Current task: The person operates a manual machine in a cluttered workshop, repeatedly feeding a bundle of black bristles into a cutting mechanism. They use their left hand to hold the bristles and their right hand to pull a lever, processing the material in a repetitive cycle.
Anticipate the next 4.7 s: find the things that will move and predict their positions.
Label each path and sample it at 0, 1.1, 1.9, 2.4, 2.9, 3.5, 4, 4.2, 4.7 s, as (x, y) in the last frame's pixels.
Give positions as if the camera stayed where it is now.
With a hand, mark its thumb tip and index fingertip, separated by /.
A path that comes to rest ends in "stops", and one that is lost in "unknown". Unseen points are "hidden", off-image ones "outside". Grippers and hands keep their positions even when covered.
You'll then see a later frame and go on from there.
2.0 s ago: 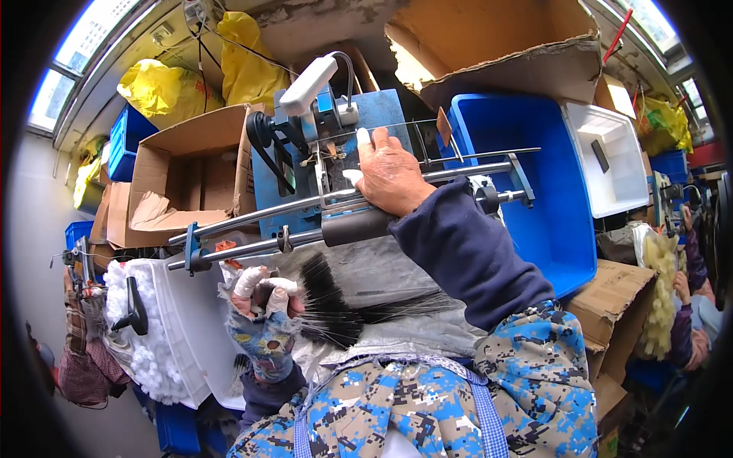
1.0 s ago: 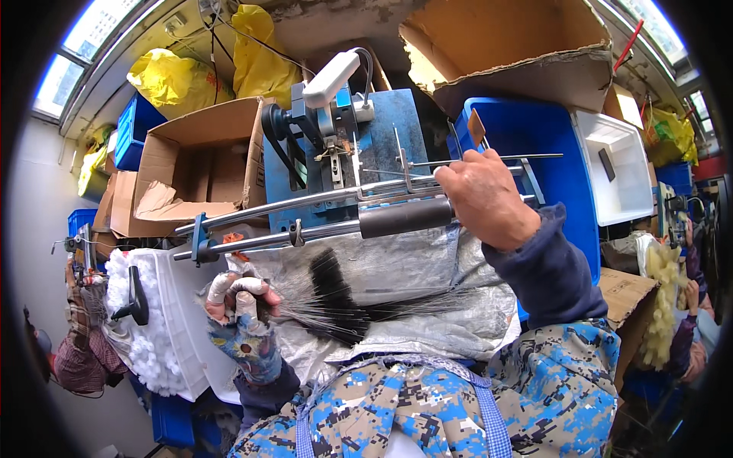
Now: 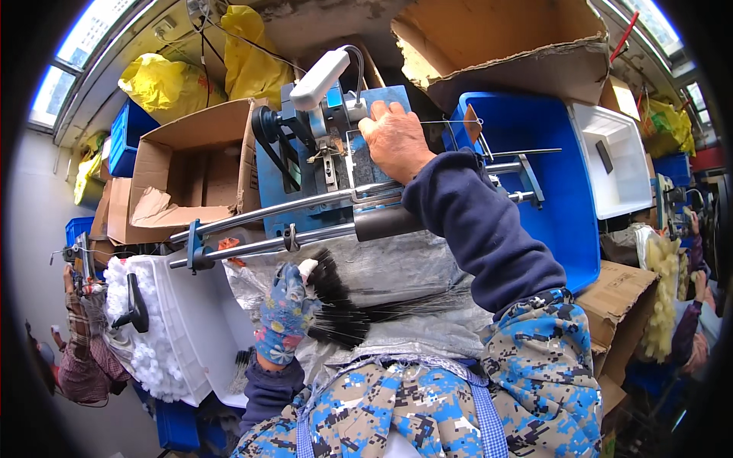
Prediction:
sliding metal carriage with black grip: (395, 222) (402, 221) (366, 225) (399, 221) (399, 221) (399, 221) (399, 221) (399, 222) (371, 225)
bundle of black bristle brushes: (286, 300) (273, 293) (274, 293) (270, 306) (311, 307) (275, 305) (274, 306) (315, 292) (321, 296)
thin wire-handled brush: (421, 123) (423, 121) (396, 124) (401, 124) hidden hidden hidden hidden hidden
thin wire-handled brush: hidden hidden hidden hidden (336, 290) (422, 121) (422, 119) (435, 119) (400, 122)
left hand: (312, 296)/(309, 263) (292, 292)/(256, 258) (292, 293)/(257, 263) (283, 297)/(260, 277) (333, 308)/(313, 296) (320, 292)/(319, 259) (328, 300)/(328, 260) (326, 303)/(325, 267) (324, 297)/(326, 273)
right hand: (376, 135)/(373, 132) (388, 161)/(396, 130) (359, 178)/(370, 139) (430, 139)/(424, 134) (361, 295)/(338, 273) (373, 137)/(369, 132) (367, 136)/(363, 132) (380, 145)/(381, 124) (361, 173)/(374, 134)

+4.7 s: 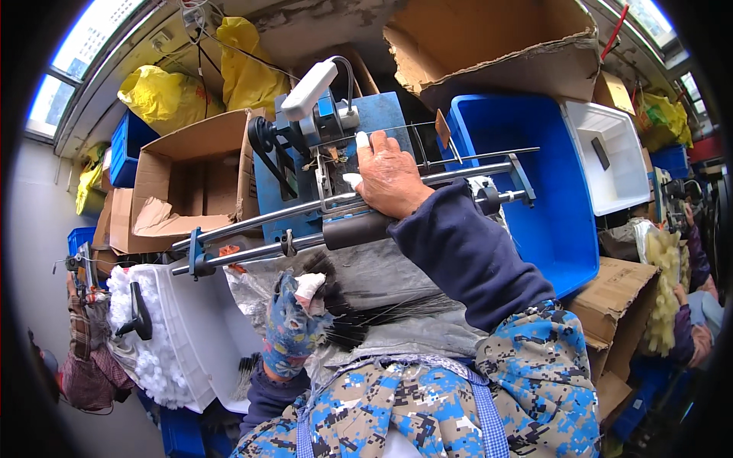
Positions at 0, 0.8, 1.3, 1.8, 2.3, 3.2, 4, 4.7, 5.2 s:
sliding metal carriage with black grip: (364, 229) (390, 224) (390, 224) (390, 224) (390, 224) (390, 224) (360, 229) (389, 224) (389, 224)
bundle of black bristle brushes: (318, 300) (265, 294) (334, 304) (284, 312) (254, 305) (278, 298) stops
thin wire-handled brush: hidden hidden (354, 291) (418, 128) (413, 128) (414, 123) (389, 129) (399, 129) hidden
left hand: (322, 300)/(323, 277) (281, 293)/(233, 260) (347, 302)/(329, 280) (354, 290)/(359, 266) (274, 296)/(231, 265) (298, 294)/(277, 266) (301, 293)/(277, 264) (299, 288)/(278, 260) (300, 292)/(281, 268)
right hand: (354, 179)/(366, 141) (405, 138)/(402, 132) (365, 311)/(337, 286) (368, 144)/(365, 138) (365, 144)/(361, 139) (361, 143)/(356, 140) (349, 178)/(363, 140) (407, 137)/(407, 115) (418, 290)/(395, 263)

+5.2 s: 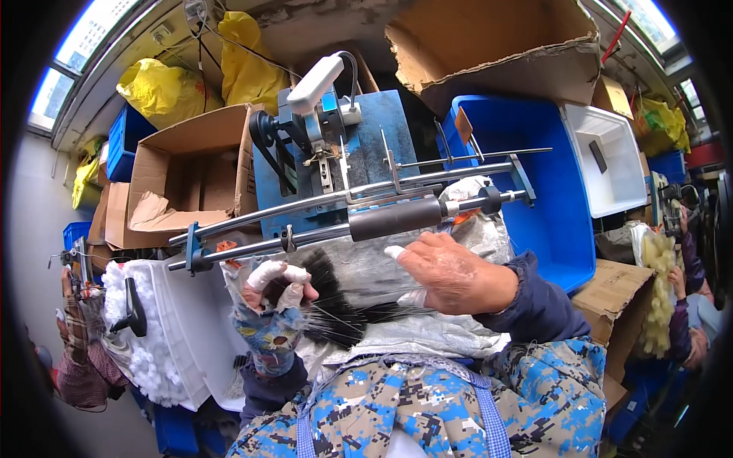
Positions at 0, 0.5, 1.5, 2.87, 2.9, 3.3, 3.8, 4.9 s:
bundle of black bristle brushes: (278, 291) (266, 306) (307, 299) (271, 296) (272, 293) (282, 297) (294, 301) (312, 295)
thin wire-handled brush: hidden (433, 142) (414, 126) (412, 122) (416, 123) (401, 126) hidden hidden
left hand: (301, 288)/(282, 263) (309, 297)/(302, 259) (313, 302)/(312, 271) (292, 290)/(269, 267) (293, 290)/(270, 265) (301, 292)/(284, 264) (314, 298)/(308, 277) (320, 297)/(311, 267)
right hand: (419, 287)/(396, 260) (376, 151)/(372, 145) (365, 138)/(362, 136) (380, 175)/(389, 135) (384, 175)/(392, 137) (419, 137)/(416, 124) (414, 287)/(397, 263) (366, 145)/(365, 139)

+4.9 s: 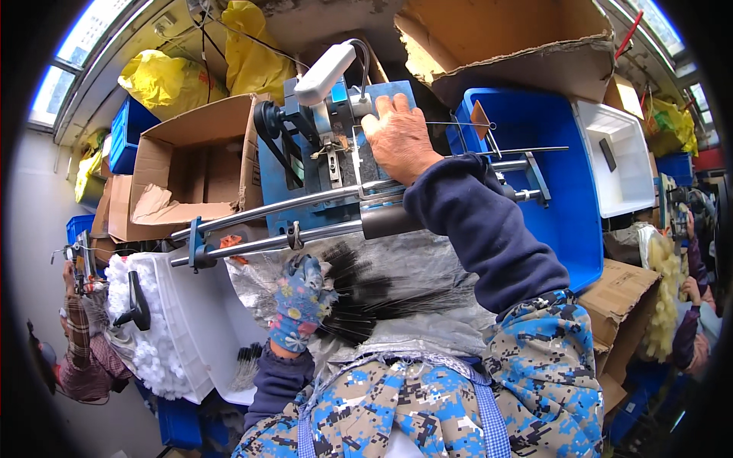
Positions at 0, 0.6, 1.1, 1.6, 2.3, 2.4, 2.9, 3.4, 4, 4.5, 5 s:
sliding metal carriage with black grip: (400, 220) (400, 220) (400, 220) (403, 219) (339, 230) (367, 224) (405, 219) stops
bundle of black bristle brushes: (318, 292) (327, 290) (270, 301) (272, 296) (288, 305) (282, 304) (282, 303) (326, 315) (314, 283) (317, 290) (320, 288)
thin wire-handled brush: (432, 124) (432, 124) (430, 114) (425, 114) (379, 123) (394, 119) (411, 117) hidden hidden hidden hidden
thin wire-handled brush: hidden hidden hidden hidden hidden hidden hidden (356, 306) (441, 116) (431, 116) (429, 116)
left hand: (327, 293)/(317, 263) (329, 297)/(323, 268) (298, 295)/(227, 271) (294, 294)/(242, 259) (310, 300)/(271, 267) (303, 300)/(267, 268) (301, 299)/(280, 271) (332, 308)/(332, 293) (322, 277)/(309, 253) (324, 288)/(311, 263) (325, 288)/(320, 266)
right hand: (375, 137)/(374, 130) (380, 138)/(374, 132) (376, 132)/(366, 127) (393, 165)/(400, 126) (333, 177)/(349, 135) (357, 175)/(369, 134) (430, 125)/(426, 115) (382, 317)/(365, 286) (389, 128)/(384, 125) (380, 133)/(377, 129) (374, 129)/(371, 127)

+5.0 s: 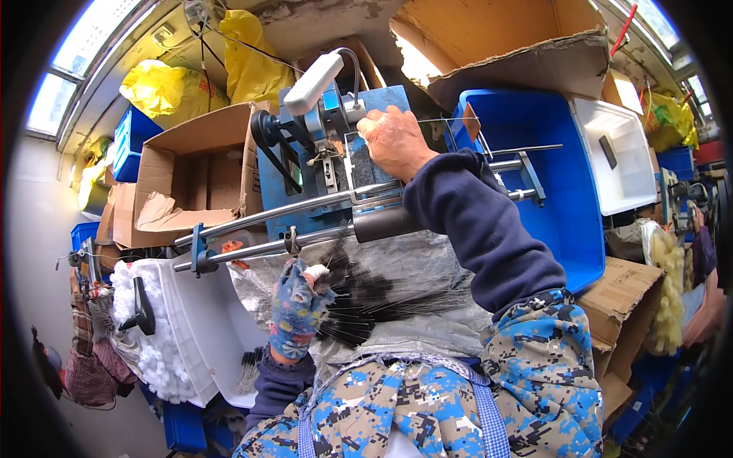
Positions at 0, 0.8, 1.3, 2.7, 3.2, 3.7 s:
bundle of black bristle brushes: (320, 291) (326, 293) (346, 296) (309, 304) (345, 304) (313, 302)
thin wire-handled brush: (423, 120) (424, 119) (428, 118) (401, 122) hidden hidden
thin wire-handled brush: hidden hidden hidden hidden (376, 244) (433, 122)
left hand: (324, 291)/(319, 269) (326, 297)/(327, 274) (346, 300)/(351, 274) (313, 303)/(312, 285) (348, 309)/(345, 289) (319, 296)/(311, 276)
right hand: (369, 134)/(366, 132) (371, 136)/(367, 131) (389, 169)/(400, 130) (418, 129)/(414, 123) (368, 267)/(355, 259) (380, 135)/(376, 131)

